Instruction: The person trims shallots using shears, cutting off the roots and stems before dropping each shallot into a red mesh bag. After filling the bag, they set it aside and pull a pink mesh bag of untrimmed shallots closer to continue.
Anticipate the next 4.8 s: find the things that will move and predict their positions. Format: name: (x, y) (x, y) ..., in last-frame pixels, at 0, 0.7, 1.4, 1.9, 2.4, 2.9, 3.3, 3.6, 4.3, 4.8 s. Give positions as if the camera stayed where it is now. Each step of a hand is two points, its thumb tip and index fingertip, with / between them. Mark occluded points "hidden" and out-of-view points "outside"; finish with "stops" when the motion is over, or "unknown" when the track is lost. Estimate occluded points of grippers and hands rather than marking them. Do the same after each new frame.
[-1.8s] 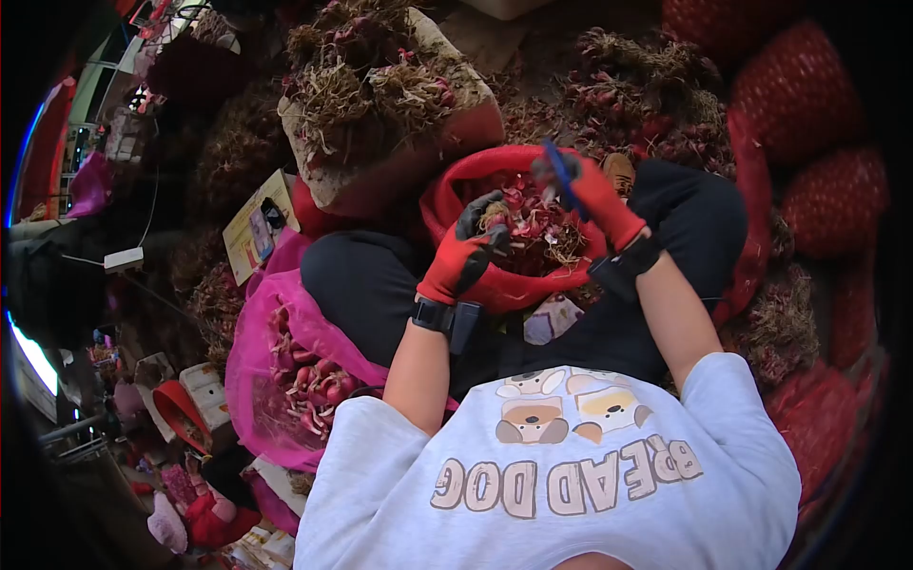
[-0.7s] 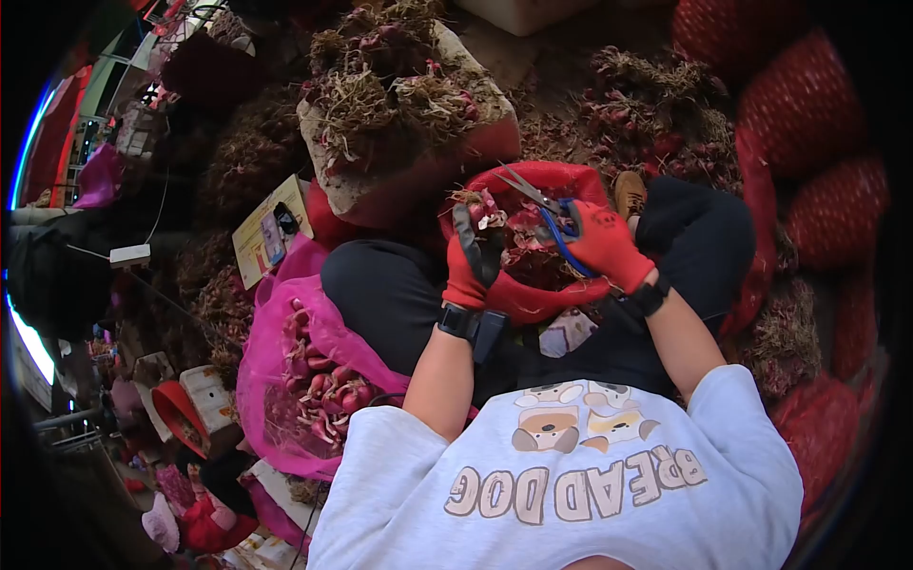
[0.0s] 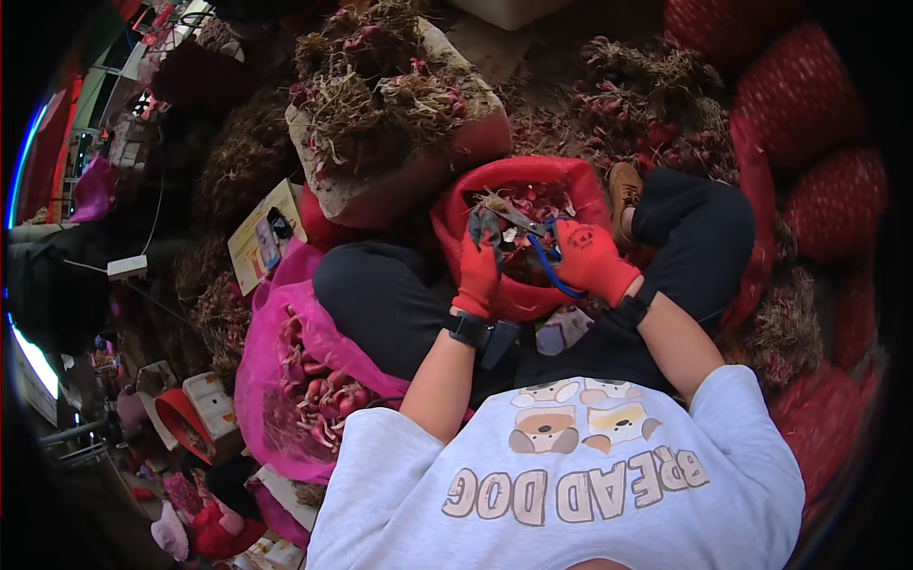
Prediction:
blue-handled shears: (534, 232) (547, 236) (549, 220) (555, 211) (532, 204) (529, 206) (535, 201) (551, 195) (567, 174) (551, 184)
red shallot cluster: (489, 212) (488, 204) (497, 214) (494, 210) (531, 235) (520, 233) (523, 236) (526, 234) (498, 212) (528, 226)
left hand: (481, 222)/(492, 209) (492, 217)/(482, 190) (503, 232)/(486, 185) (500, 226)/(489, 185) (540, 258)/(533, 220) (503, 218)/(532, 224) (528, 240)/(538, 231) (524, 242)/(528, 225) (488, 220)/(492, 194) (530, 240)/(534, 217)
right hand: (539, 257)/(558, 233) (550, 262)/(568, 251) (554, 245)/(549, 241) (557, 235)/(556, 238) (539, 232)/(542, 221) (528, 231)/(534, 220) (535, 230)/(542, 218) (538, 217)/(532, 226) (569, 193)/(553, 189) (544, 221)/(537, 204)

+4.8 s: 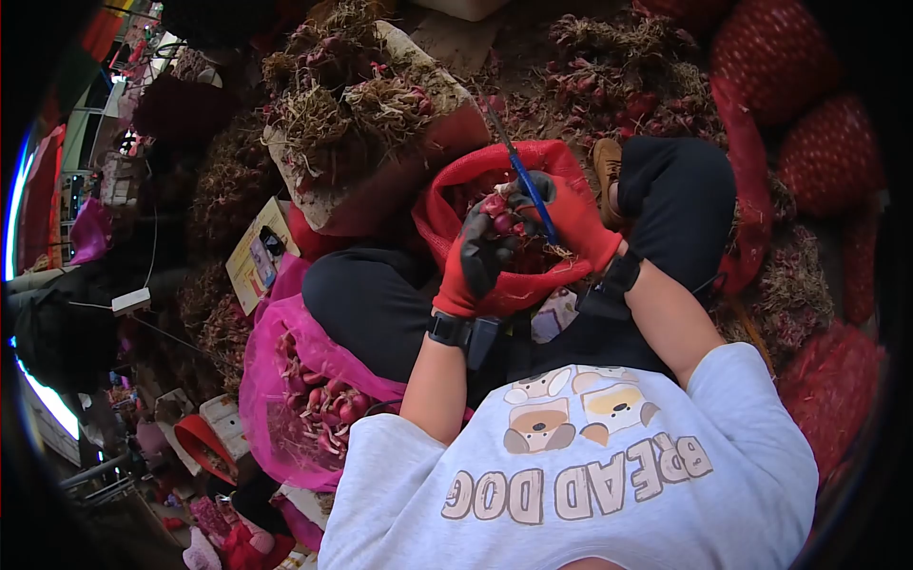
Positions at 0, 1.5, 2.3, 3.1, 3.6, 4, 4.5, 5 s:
blue-handled shears: (519, 168) (525, 210) (517, 221) (522, 203) (510, 222) (514, 226) (510, 222) (518, 229)
red shallot cluster: (501, 214) (445, 197) (443, 200) (449, 201) (454, 219) (463, 224) (461, 224) (462, 213)
left hand: (503, 228)/(506, 204) (454, 210)/(430, 179) (445, 207)/(434, 181) (429, 203)/(449, 189) (443, 202)/(456, 221) (446, 206)/(461, 225) (447, 205)/(475, 224) (437, 205)/(465, 213)
right hand: (516, 207)/(508, 190) (532, 236)/(543, 215) (533, 237)/(544, 227) (530, 234)/(540, 218) (524, 254)/(536, 209) (534, 253)/(541, 222) (517, 255)/(537, 237) (529, 244)/(530, 232)

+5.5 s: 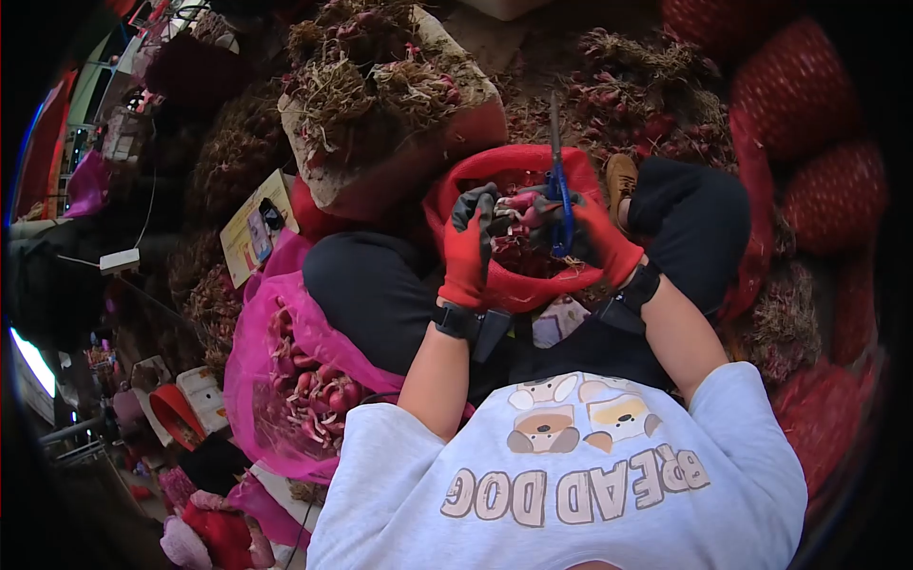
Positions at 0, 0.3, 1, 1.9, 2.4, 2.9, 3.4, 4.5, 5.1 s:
blue-handled shears: (556, 171) (550, 178) (564, 178) (557, 181) (549, 211) (552, 212) (550, 215) (551, 218) (561, 191)
red shallot cluster: (519, 209) (518, 210) (537, 214) (524, 213) (473, 194) (478, 198) (477, 196) (482, 199) (504, 204)
left hand: (490, 203)/(495, 191) (527, 225)/(520, 198) (527, 235)/(526, 208) (523, 228)/(527, 201) (470, 199)/(472, 181) (482, 207)/(474, 181) (487, 206)/(469, 176) (492, 210)/(476, 181) (490, 202)/(499, 186)
right hand: (555, 210)/(536, 200) (542, 214)/(530, 198) (560, 202)/(547, 196) (541, 216)/(528, 196) (559, 234)/(572, 208) (572, 241)/(579, 212) (556, 240)/(573, 212) (560, 246)/(576, 221) (560, 220)/(555, 203)

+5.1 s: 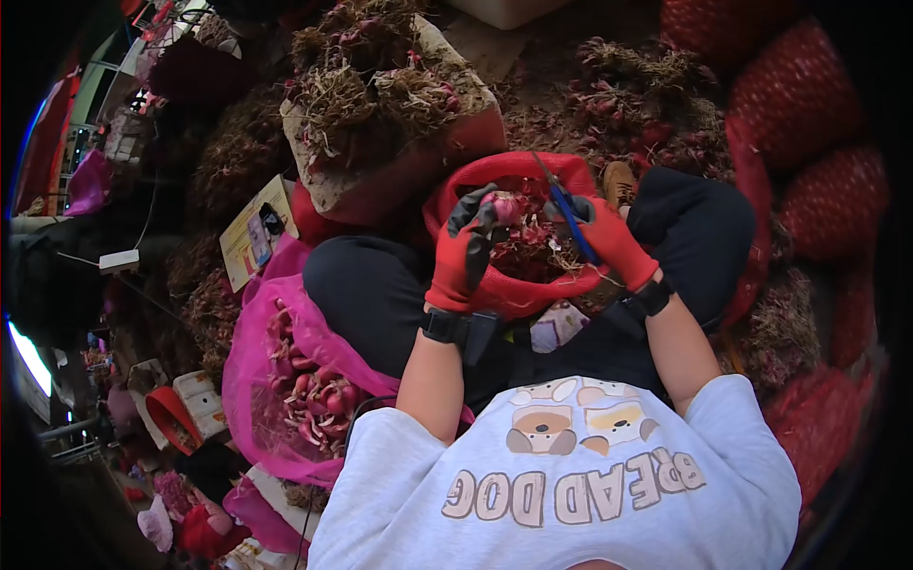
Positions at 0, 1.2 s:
blue-handled shears: (558, 195) (564, 171)
red shallot cluster: (502, 208) (447, 220)
left hand: (488, 206)/(497, 190) (458, 237)/(450, 216)
right hand: (556, 224)/(552, 207) (554, 186)/(536, 191)

